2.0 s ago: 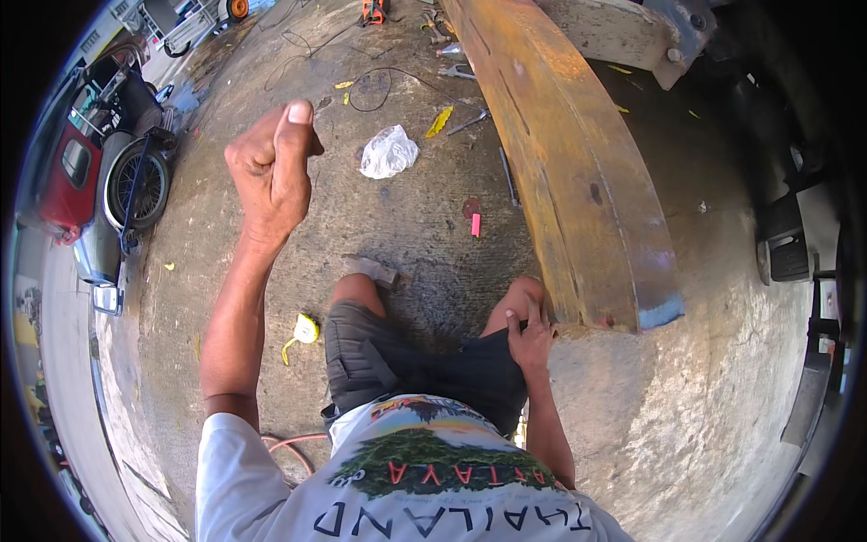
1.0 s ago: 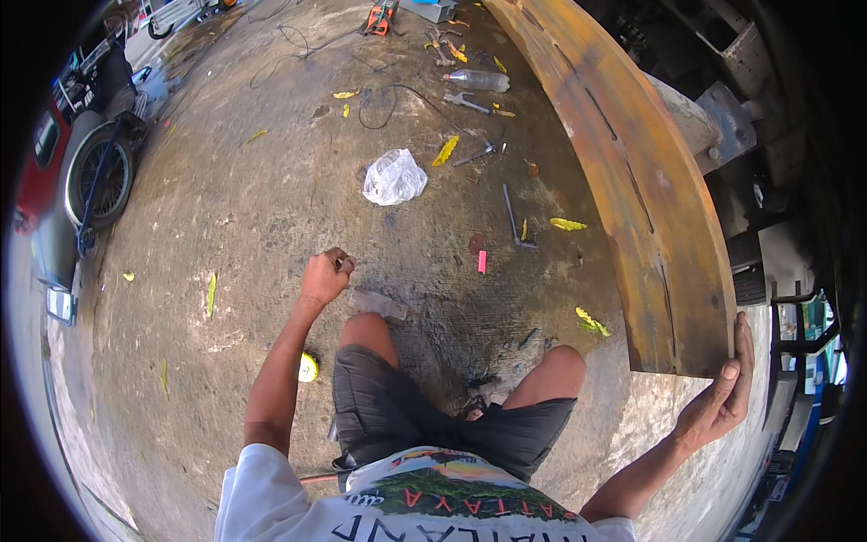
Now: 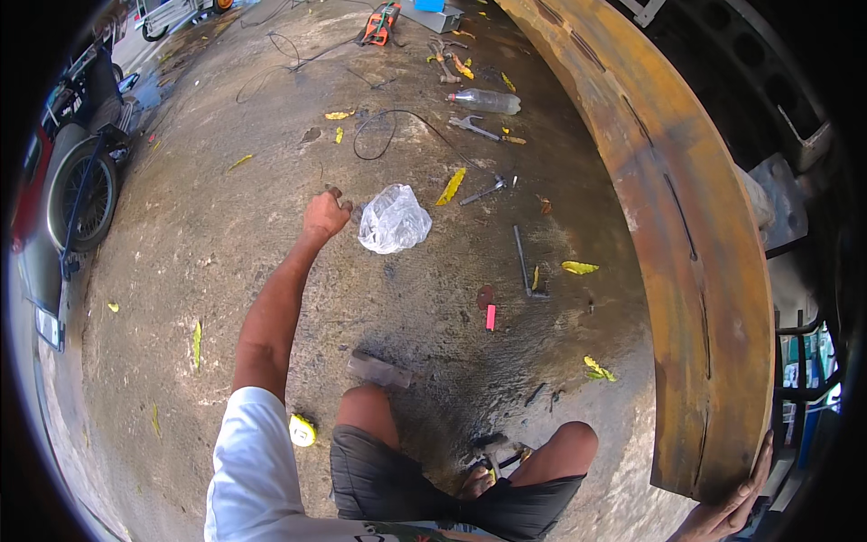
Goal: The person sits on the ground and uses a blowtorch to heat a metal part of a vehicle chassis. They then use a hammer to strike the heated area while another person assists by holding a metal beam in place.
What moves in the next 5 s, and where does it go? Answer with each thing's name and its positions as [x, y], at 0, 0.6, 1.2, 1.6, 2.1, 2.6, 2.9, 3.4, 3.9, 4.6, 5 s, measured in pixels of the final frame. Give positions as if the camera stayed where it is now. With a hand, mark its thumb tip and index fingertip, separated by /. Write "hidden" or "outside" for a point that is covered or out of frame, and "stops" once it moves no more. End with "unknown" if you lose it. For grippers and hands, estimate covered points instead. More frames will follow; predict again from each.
black welding clamp with cable: [438, 134] [493, 169] [498, 237] [427, 413] [452, 393] [498, 443] [510, 468] [572, 461] [537, 453] [518, 462] [529, 471]
left hand: [348, 206]/[337, 195] [413, 182]/[408, 185] [431, 402]/[423, 395] [458, 524]/[461, 517] outside outside [149, 507]/[140, 493] [196, 287]/[190, 258] [523, 453]/[490, 432] [502, 460]/[498, 437] [521, 478]/[514, 456]
right hand: [753, 485]/[770, 439] [749, 492]/[773, 449] [738, 528]/[780, 456] [520, 412]/[465, 422] [526, 327]/[505, 349] [481, 368]/[482, 376] [488, 367]/[477, 380] [501, 437]/[498, 412] [497, 439]/[490, 402] [488, 464]/[497, 426] [496, 482]/[496, 441]

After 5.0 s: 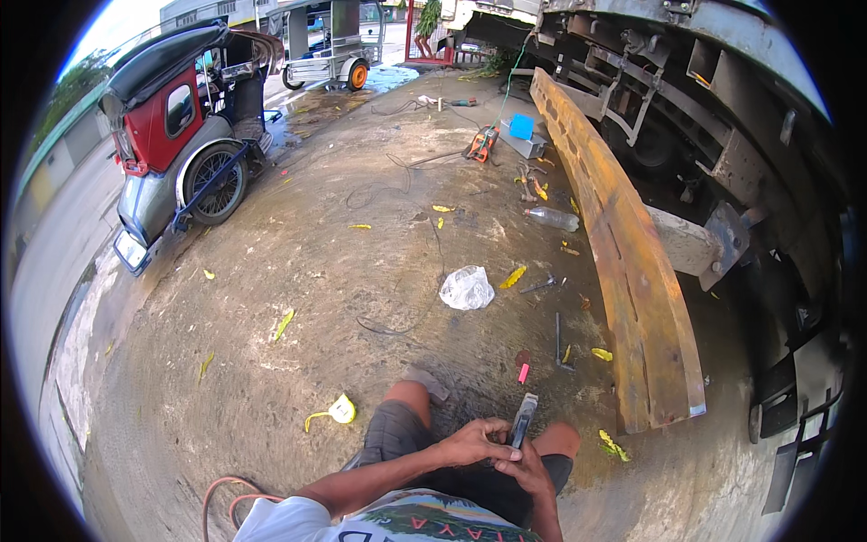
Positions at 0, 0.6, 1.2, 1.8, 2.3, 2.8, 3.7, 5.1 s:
brass cutting torch: hidden hidden hidden hidden [573, 528] [573, 528] [573, 528] [625, 502]
black welding clamp with cable: [522, 423] [515, 440] [520, 401] [530, 397] [536, 394] [538, 415] stops
small black lighter: hidden hidden [423, 459] [405, 464] [450, 371] [701, 284] hidden hidden
left hand: [515, 456]/[513, 446] [512, 470]/[505, 449] [442, 476]/[438, 450] [420, 476]/[416, 460] [477, 380]/[470, 361] [722, 293]/[711, 266] [600, 139]/[570, 133] [544, 479]/[527, 474]
right hand: [493, 465]/[502, 438] [483, 479]/[504, 429] [510, 423]/[533, 397] [503, 410]/[526, 393] [517, 389]/[534, 390] [517, 391]/[519, 386] [526, 524]/[530, 534] [589, 533]/[595, 525]

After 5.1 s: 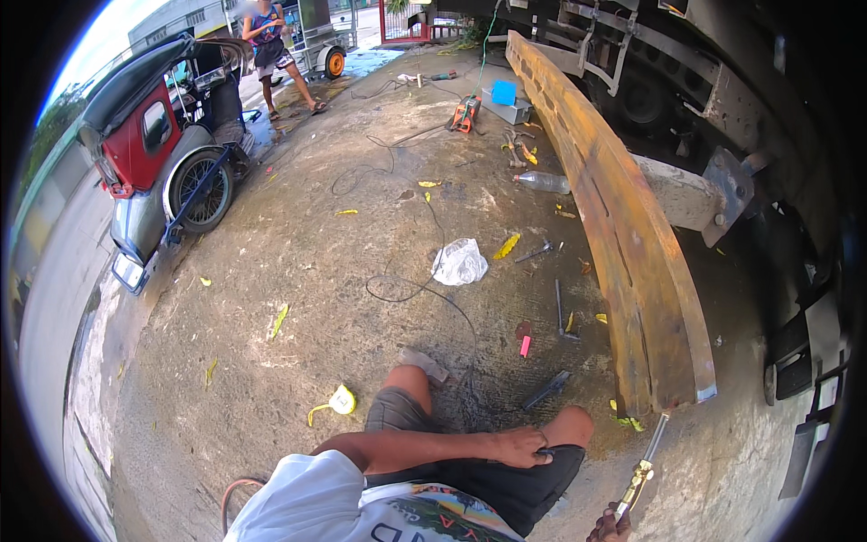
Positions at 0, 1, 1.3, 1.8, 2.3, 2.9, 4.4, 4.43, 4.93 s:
brass cutting torch: [637, 482] [680, 467] [731, 450] [758, 424] [730, 435] [685, 454] [688, 440] [688, 439] [678, 445]
small black lighter: hidden [645, 457] [645, 470] [612, 474] [604, 470] [646, 353] [645, 417] [647, 416] [655, 376]
left hand: [551, 460]/[534, 455] [660, 463]/[659, 472] [657, 480]/[658, 485] [625, 484]/[632, 467] [623, 480]/[596, 481] [639, 357]/[638, 344] [645, 434]/[647, 418] [649, 431]/[650, 416] [672, 383]/[662, 375]
right hand: [602, 513]/[609, 505] [668, 506]/[612, 502] [716, 487]/[667, 477] [742, 464]/[706, 442] [714, 474]/[676, 457] [670, 492]/[626, 486] [690, 466]/[652, 456] [693, 466]/[651, 454] [680, 476]/[637, 467]

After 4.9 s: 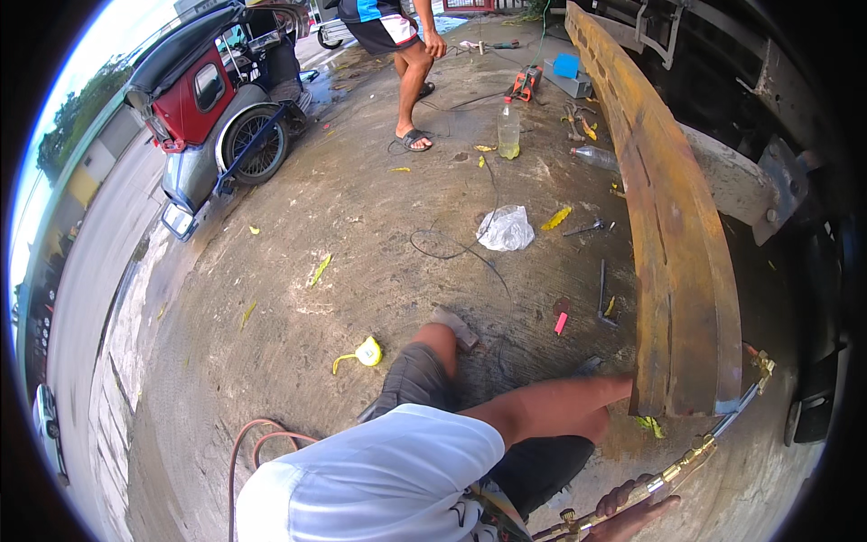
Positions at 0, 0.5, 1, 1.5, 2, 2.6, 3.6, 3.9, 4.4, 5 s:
brass cutting torch: [684, 463] [672, 454] [667, 441] [669, 445] [683, 446] [682, 440] [671, 437] [669, 434] [693, 431] [702, 404]
small black lighter: [682, 380] [695, 336] [691, 320] [691, 344] [659, 468] [667, 448] [695, 316] [694, 314] [586, 455] [598, 435]
left hand: [697, 391]/[689, 381] [699, 350]/[685, 349] [701, 326]/[676, 333] [700, 358]/[670, 356] [652, 471]/[681, 437] [670, 435]/[688, 416] [708, 327]/[691, 322] [710, 325]/[683, 323] [600, 468]/[584, 476] [614, 450]/[594, 461]
right hand: [680, 498]/[640, 476] [667, 496]/[624, 482] [661, 485]/[615, 473] [670, 483]/[629, 468] [671, 482]/[645, 464] [673, 481]/[634, 467] [668, 481]/[620, 468] [669, 477]/[620, 465] [694, 465]/[658, 449] [710, 434]/[671, 423]

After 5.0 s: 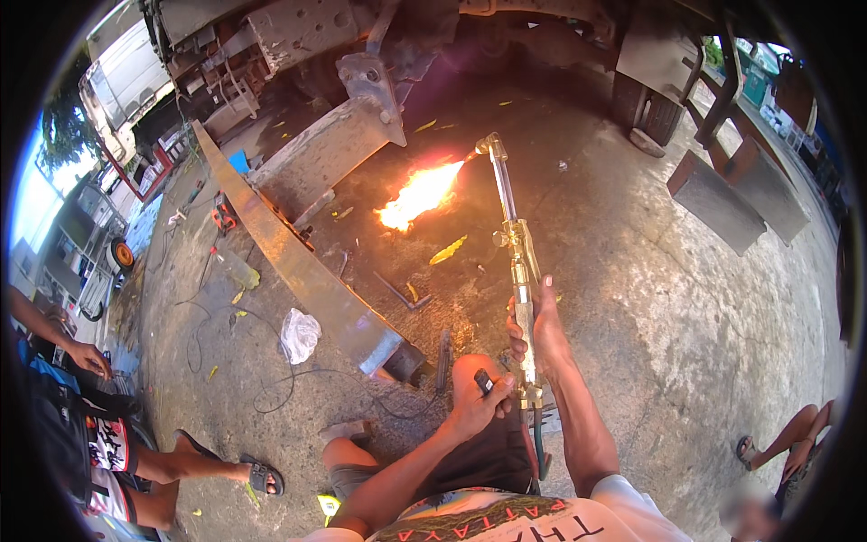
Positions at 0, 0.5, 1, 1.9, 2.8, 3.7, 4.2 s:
brass cutting torch: [520, 268] [520, 272] [516, 265] [533, 196] [493, 145] stops
small black lighter: [484, 382] [471, 269] [489, 237] [503, 190] [461, 137] [462, 134] [471, 226]
left hand: [507, 375]/[510, 394] [488, 247]/[480, 257] [493, 230]/[488, 252] [514, 170]/[511, 196] [468, 118]/[471, 138] [471, 111]/[475, 145] [480, 199]/[463, 206]
right hand: [551, 274]/[515, 311] [546, 280]/[512, 316] [537, 286]/[513, 323] [558, 230]/[532, 273] [516, 170]/[484, 195] [519, 165]/[493, 212] [523, 162]/[497, 205]

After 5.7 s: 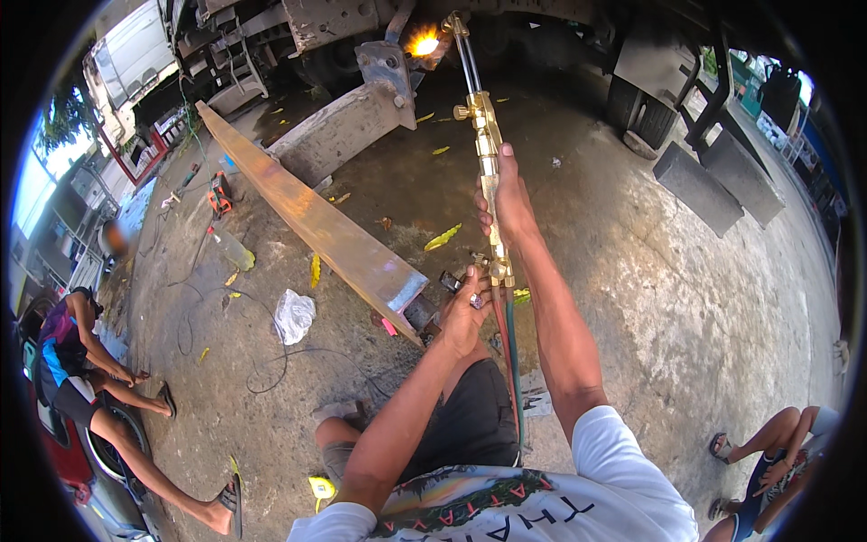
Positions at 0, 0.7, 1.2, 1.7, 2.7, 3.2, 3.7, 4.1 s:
small black lighter: [451, 282] [448, 277] [447, 274] [443, 308] [474, 361] [472, 352] stops
left hand: [469, 266]/[492, 266] [468, 260]/[486, 266] [466, 260]/[483, 263] [460, 293]/[471, 297] [471, 366]/[471, 344] [469, 361]/[466, 340] stops

